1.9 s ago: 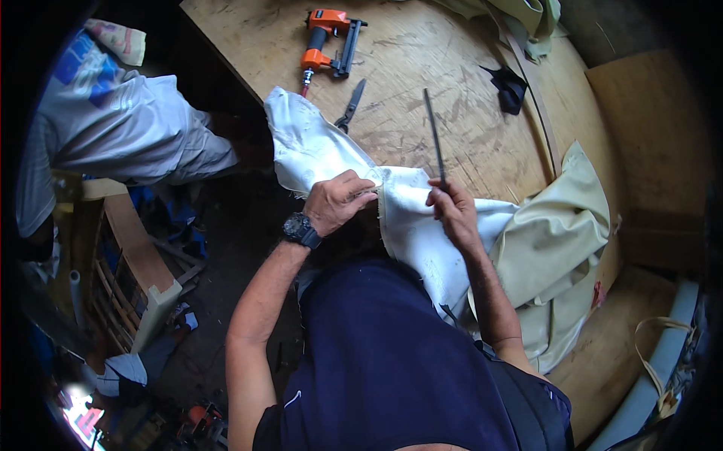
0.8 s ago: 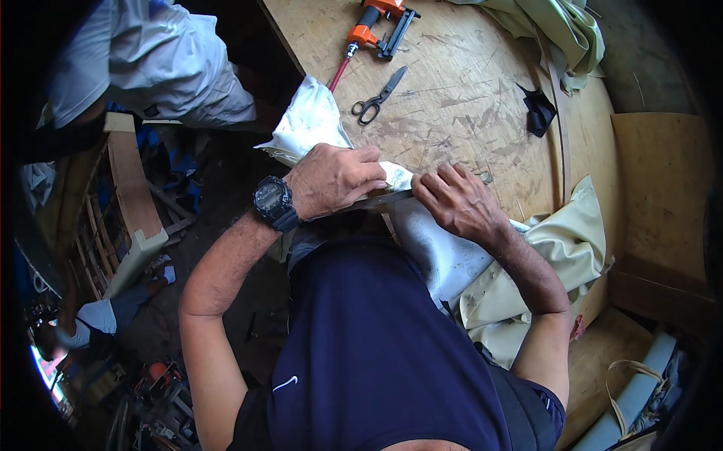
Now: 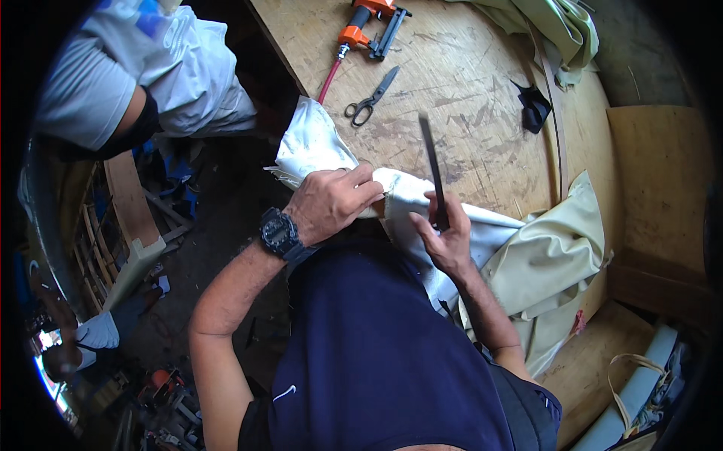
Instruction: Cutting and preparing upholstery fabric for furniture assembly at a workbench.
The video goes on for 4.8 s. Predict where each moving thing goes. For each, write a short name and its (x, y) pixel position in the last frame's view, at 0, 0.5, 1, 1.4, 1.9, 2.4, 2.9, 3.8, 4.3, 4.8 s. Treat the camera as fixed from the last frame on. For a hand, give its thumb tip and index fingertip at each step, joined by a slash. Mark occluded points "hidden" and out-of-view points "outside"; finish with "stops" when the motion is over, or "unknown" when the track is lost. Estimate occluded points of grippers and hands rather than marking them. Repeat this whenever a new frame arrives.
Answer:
long thin metal blade: (435, 171) (388, 247) (367, 273) (359, 264) (517, 166) (425, 154) (451, 138) (443, 125) (471, 140) (449, 145)
white and beige upholstery cover: (474, 239) (469, 237) (457, 235) (463, 238) (453, 250) (457, 246) (449, 238) (448, 233) (439, 230) (429, 229)
left hand: (376, 198)/(373, 192) (369, 261)/(379, 255) (321, 187)/(339, 175) (308, 176)/(356, 166) (309, 172)/(351, 162) unknown
right hand: (416, 216)/(426, 198) (417, 237)/(418, 230) (404, 253)/(409, 246) (399, 249)/(400, 240) (477, 186)/(469, 186) (427, 182)/(413, 180) (437, 171)/(428, 164) (437, 151)/(430, 148) (453, 180)/(446, 171) (430, 177)/(423, 172)

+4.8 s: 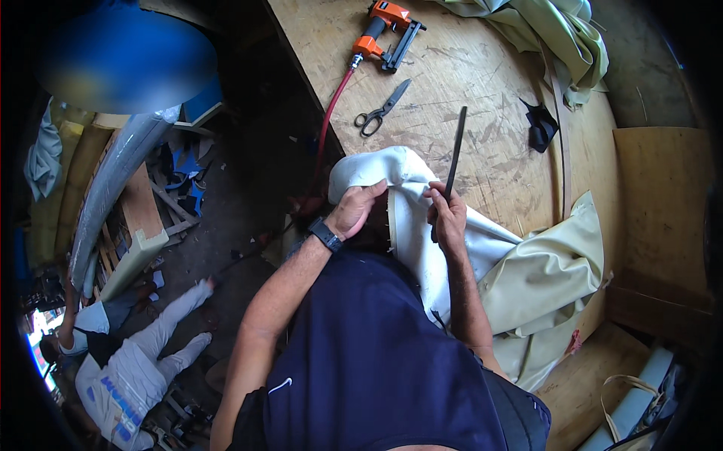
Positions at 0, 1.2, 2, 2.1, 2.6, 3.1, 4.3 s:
long thin metal blade: (455, 161) (425, 248) (481, 168) (463, 173) (405, 227) (420, 217) (413, 199)
white and beige upholstery cover: (429, 242) (444, 257) (440, 257) (438, 254) (433, 270) (432, 263) (437, 235)
left hand: (384, 185)/(390, 170) (371, 206)/(373, 203) (368, 205)/(374, 201) (370, 202)/(372, 197) (371, 194)/(366, 192) (377, 192)/(370, 190) (369, 179)/(367, 179)
right hand: (434, 191)/(428, 187) (398, 272)/(393, 267) (482, 204)/(486, 202) (476, 211)/(480, 203) (447, 242)/(440, 220) (448, 237)/(447, 215) (457, 190)/(439, 175)

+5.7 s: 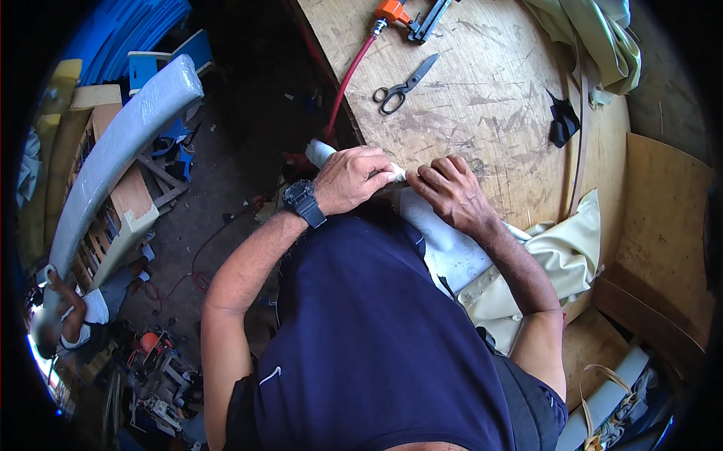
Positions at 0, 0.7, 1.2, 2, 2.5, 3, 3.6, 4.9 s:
long thin metal blade: (401, 184) (403, 177) (400, 177) (389, 193) (389, 180) (400, 183) (384, 185) (390, 100)
white and beige upholstery cover: (454, 250) (454, 241) (453, 248) (454, 246) (452, 251) (447, 240) (449, 251) (424, 197)
left hand: (391, 177)/(385, 172) (385, 160)/(378, 161) (385, 166)/(379, 164) (378, 175)/(376, 171) (377, 174)/(376, 169) (368, 169)/(369, 165) (366, 177)/(367, 174) (393, 168)/(385, 159)
right hand: (426, 197)/(410, 174) (437, 183)/(421, 162) (426, 187)/(410, 166) (430, 189)/(415, 172) (416, 191)/(400, 169) (436, 188)/(422, 165) (409, 195)/(395, 170) (407, 132)/(406, 135)

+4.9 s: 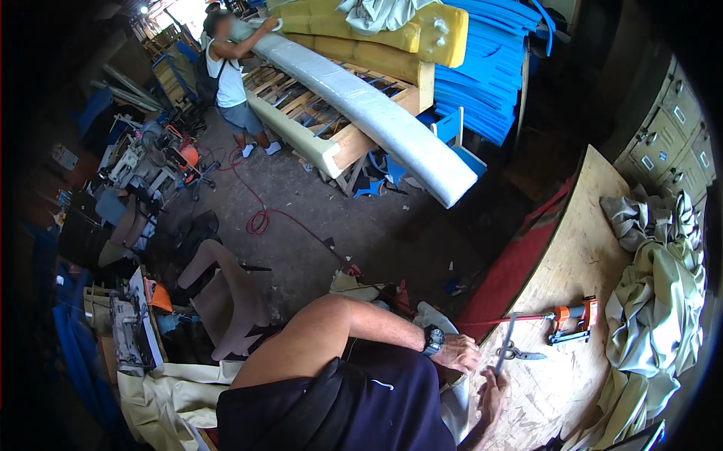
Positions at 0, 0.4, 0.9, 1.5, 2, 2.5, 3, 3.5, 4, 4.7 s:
long thin metal blade: (504, 350) (490, 363) (496, 351) (522, 344) (529, 349) (545, 375) (512, 378) (468, 378) (476, 382) (475, 379)
white and beige upholstery cover: (455, 406) (454, 406) (455, 404) (456, 402) (457, 405) (460, 410) (462, 413) (456, 429) (455, 435) (453, 436)
left hand: (466, 377)/(469, 369) (467, 374)/(468, 366) (466, 372)/(465, 365) (467, 373)/(466, 366) (471, 370)/(468, 364) (477, 370)/(472, 364) (480, 370)/(478, 363) (478, 361)/(475, 356) (476, 367)/(477, 363) (477, 366)/(477, 362)
right hand: (489, 372)/(484, 372) (472, 377)/(472, 371) (473, 376)/(476, 372) (504, 369)/(502, 364) (511, 378)/(510, 373) (516, 402)/(521, 394) (519, 413)/(520, 407) (483, 406)/(490, 391) (479, 402)/(489, 386) (476, 400)/(486, 383)

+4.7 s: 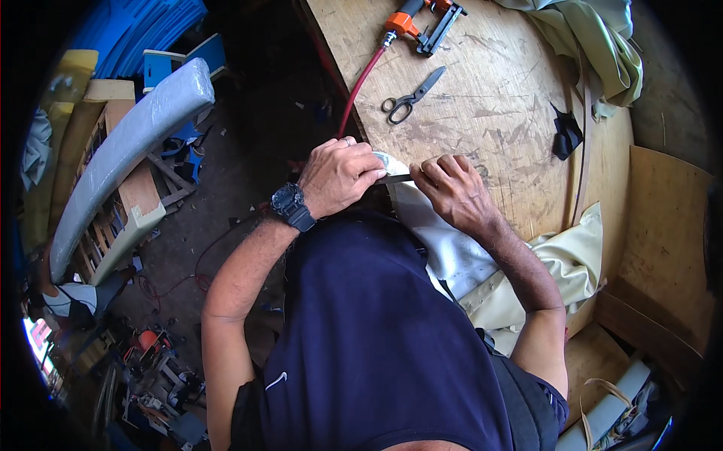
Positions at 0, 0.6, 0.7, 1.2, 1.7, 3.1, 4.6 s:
long thin metal blade: (400, 178) (425, 176) (416, 175) (411, 169) (444, 158) (390, 181) (412, 162)
white and beige upholstery cover: (454, 250) (455, 241) (457, 242) (455, 243) (454, 238) (453, 244) (444, 239)
left hand: (380, 173)/(375, 168) (368, 153)/(363, 151) (367, 155)/(362, 154) (366, 159)/(362, 157) (361, 153)/(358, 152) (356, 186)/(356, 182) (347, 174)/(346, 170)
right hand: (429, 191)/(414, 168) (473, 183)/(459, 163) (460, 183)/(448, 161) (443, 179)/(432, 159) (485, 164)/(475, 154) (420, 189)/(401, 169) (446, 158)/(422, 145)

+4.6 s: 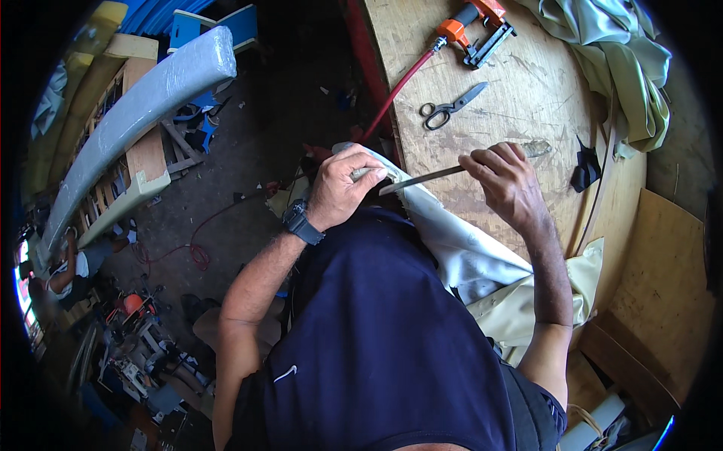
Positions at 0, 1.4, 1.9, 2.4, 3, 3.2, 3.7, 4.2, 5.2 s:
long thin metal blade: (446, 173) (418, 182) (413, 178) (450, 127) (391, 154) (494, 172) (431, 277) (400, 326) (450, 269)
white and beige upholstery cover: (465, 254) (471, 255) (465, 252) (465, 246) (457, 248) (471, 262) (496, 296) (459, 279) (477, 271)
left hand: (380, 173)/(379, 169) (384, 169)/(380, 162) (385, 171)/(380, 164) (378, 165)/(377, 162) (384, 197)/(383, 192) (383, 163)/(380, 159) (564, 290)/(573, 298) (397, 184)/(399, 181) (378, 204)/(387, 188)
right hand: (479, 174)/(460, 158) (455, 190)/(440, 170) (446, 188)/(433, 169) (453, 163)/(449, 162) (407, 167)/(418, 183) (481, 195)/(488, 205) (419, 294)/(431, 291) (396, 339)/(400, 341) (433, 280)/(431, 276)

